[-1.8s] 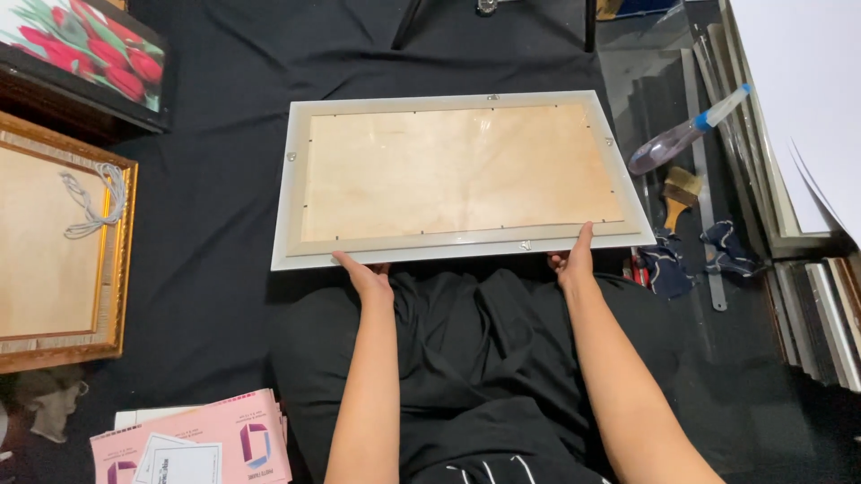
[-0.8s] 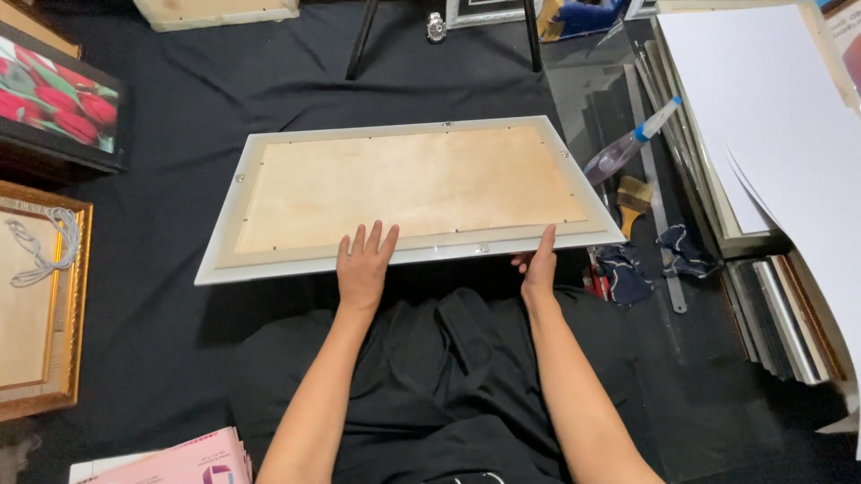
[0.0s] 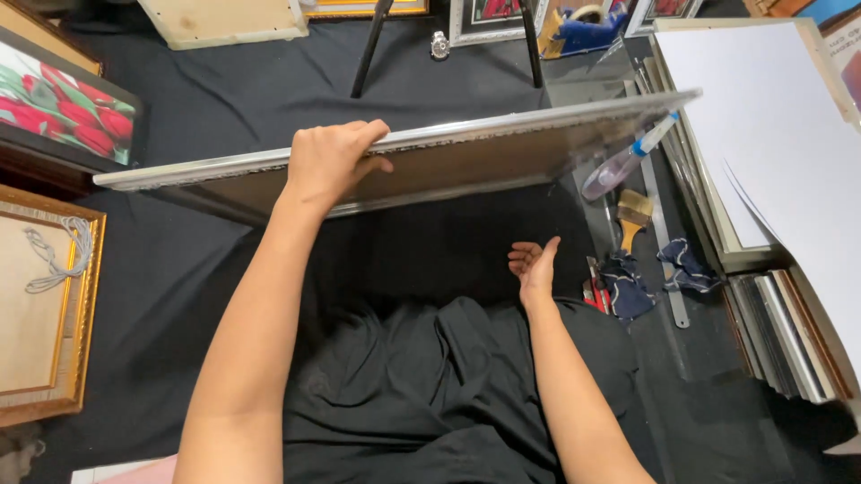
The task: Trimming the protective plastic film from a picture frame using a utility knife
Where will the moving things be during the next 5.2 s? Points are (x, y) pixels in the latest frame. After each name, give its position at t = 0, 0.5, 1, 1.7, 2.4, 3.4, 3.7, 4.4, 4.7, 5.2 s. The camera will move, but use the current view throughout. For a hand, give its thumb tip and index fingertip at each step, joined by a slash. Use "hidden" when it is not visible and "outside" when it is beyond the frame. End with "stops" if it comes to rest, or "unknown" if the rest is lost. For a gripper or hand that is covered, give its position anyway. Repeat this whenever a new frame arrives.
silver picture frame with wooden backing: (410, 159) (403, 140) (408, 160) (397, 170) (398, 174) (433, 199) (431, 238) (420, 229) (416, 194) (415, 186)
left hand: (385, 165)/(375, 139) (396, 120)/(364, 105) (171, 191)/(167, 168) (173, 171)/(178, 180) (203, 179)/(219, 195) (206, 208)/(217, 203) (158, 259)/(220, 250) (230, 248)/(236, 266) (259, 213)/(260, 231) (280, 212)/(270, 220)
right hand: (561, 236)/(515, 243) (565, 193)/(556, 199) (628, 153)/(605, 137) (622, 138)/(618, 140) (584, 158)/(590, 162) (676, 155)/(639, 149) (727, 228)/(693, 233) (621, 241)/(624, 251) (584, 202)/(593, 209) (568, 206)/(581, 211)

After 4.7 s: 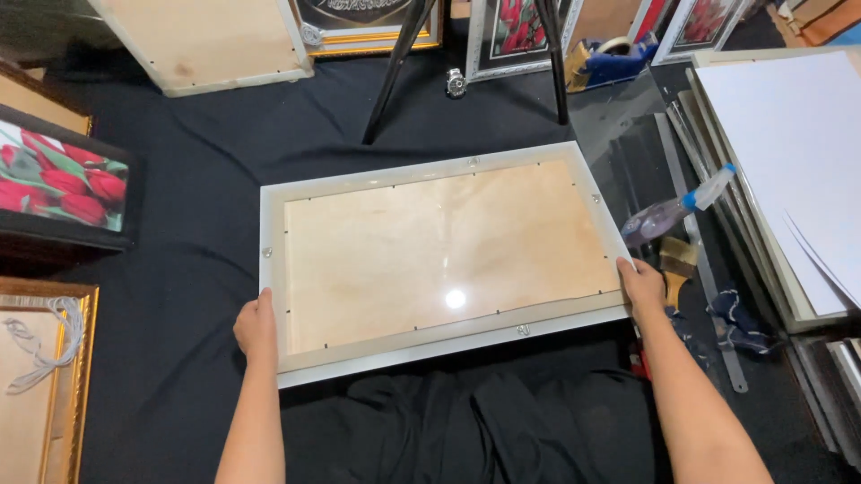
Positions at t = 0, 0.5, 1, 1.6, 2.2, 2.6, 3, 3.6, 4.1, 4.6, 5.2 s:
red utility knife: (632, 355) (632, 355) (632, 355) (632, 355) (629, 341) (631, 331) (623, 334) (568, 319) (566, 310) stops
left hand: (267, 290)/(267, 304) (289, 282)/(277, 287) (449, 332)/(422, 294) (467, 381)/(451, 323) (461, 380)/(450, 319) (461, 383)/(450, 323) (462, 381)/(449, 322) (464, 381)/(447, 320) (473, 334)/(449, 302) (470, 312)/(455, 294) (467, 311)/(451, 284)
right hand: (620, 257)/(627, 261) (601, 259)/(613, 261) (543, 311)/(555, 289) (569, 297)/(565, 294) (628, 364)/(650, 361) (628, 349)/(643, 342) (635, 319)/(630, 313) (575, 286)/(568, 290) (559, 287)/(560, 283) (567, 281)/(566, 284) (568, 281)/(567, 285)

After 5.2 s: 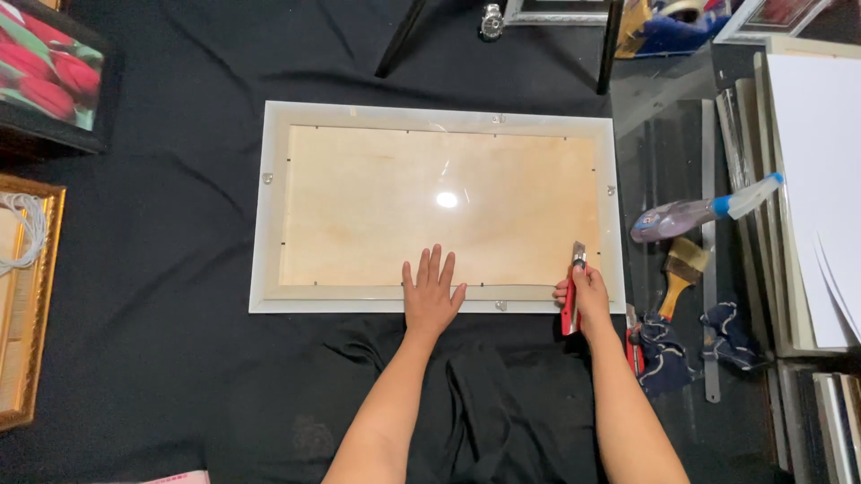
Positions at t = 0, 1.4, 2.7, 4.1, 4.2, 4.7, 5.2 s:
red utility knife: (572, 290) (592, 158) (594, 157) (595, 180) (595, 180) (597, 184) (599, 173)
right hand: (579, 265)/(576, 267) (590, 159)/(597, 150) (593, 159)/(599, 148) (596, 181)/(599, 173) (595, 182)/(599, 173) (598, 188)/(602, 179) (596, 178)/(604, 168)

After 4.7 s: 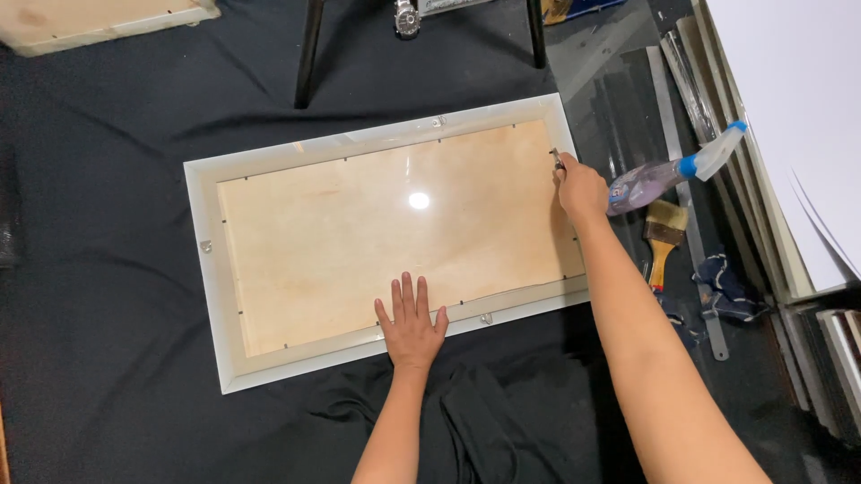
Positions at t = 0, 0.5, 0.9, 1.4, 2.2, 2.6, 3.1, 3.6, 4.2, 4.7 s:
red utility knife: (560, 165) (558, 154) (551, 138) (556, 152) (561, 170) (561, 171) (558, 169) (559, 172) (567, 196) (573, 215)
left hand: (442, 306)/(423, 277) (441, 306)/(422, 277) (441, 305)/(421, 275) (440, 305)/(421, 276) (459, 324)/(422, 274) stops
right hand: (561, 170)/(564, 158) (557, 160)/(563, 146) (550, 140)/(554, 128) (558, 157)/(561, 145) (561, 175)/(565, 160) (560, 177)/(563, 164) (559, 174)/(562, 161) (560, 177)/(563, 165) (567, 198)/(568, 186) (576, 220)/(576, 206)

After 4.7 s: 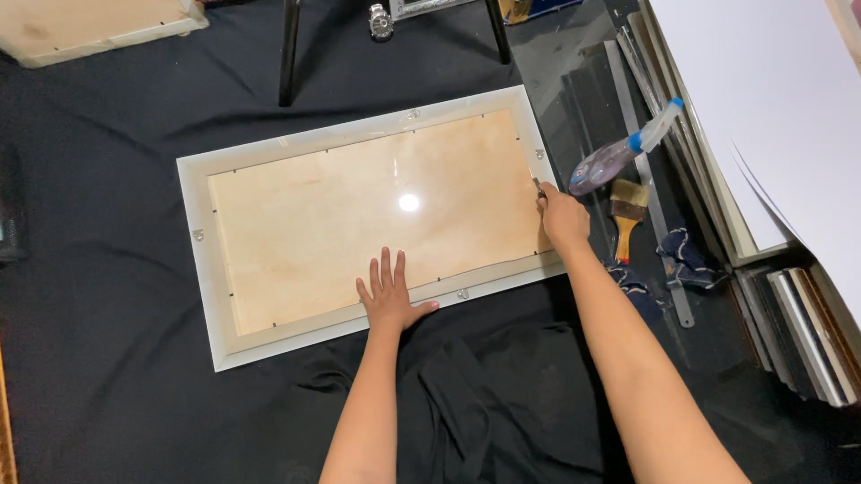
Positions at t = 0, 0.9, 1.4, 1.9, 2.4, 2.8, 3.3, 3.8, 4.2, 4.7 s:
red utility knife: (541, 195) (553, 224) (553, 231) (551, 216) (518, 133) (518, 130) (518, 133) (523, 144) (525, 149) (528, 159)
right hand: (543, 199)/(543, 187) (553, 228)/(553, 215) (555, 236)/(555, 223) (549, 222)/(554, 209) (516, 135)/(521, 124) (516, 133)/(521, 123) (517, 135)/(521, 124) (523, 146)/(526, 136) (526, 153)/(528, 142) (529, 164)/(532, 152)

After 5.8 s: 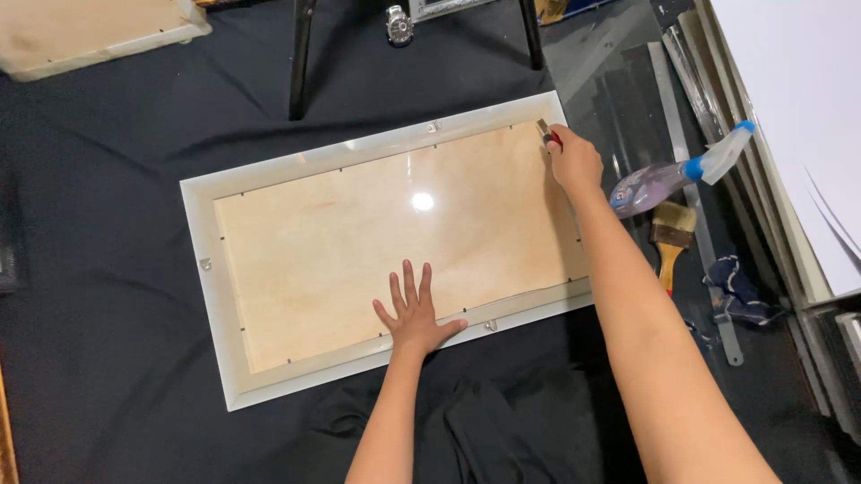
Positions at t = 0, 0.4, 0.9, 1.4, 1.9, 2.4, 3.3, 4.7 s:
red utility knife: (552, 138) (550, 136) (554, 150) (562, 168) (564, 177) (571, 194) (582, 225) (580, 216)
right hand: (554, 143)/(556, 131) (550, 140)/(554, 129) (557, 154)/(560, 143) (564, 176)/(565, 163) (567, 181)/(567, 169) (574, 199)/(573, 185) (585, 230)/(586, 215) (583, 224)/(584, 209)

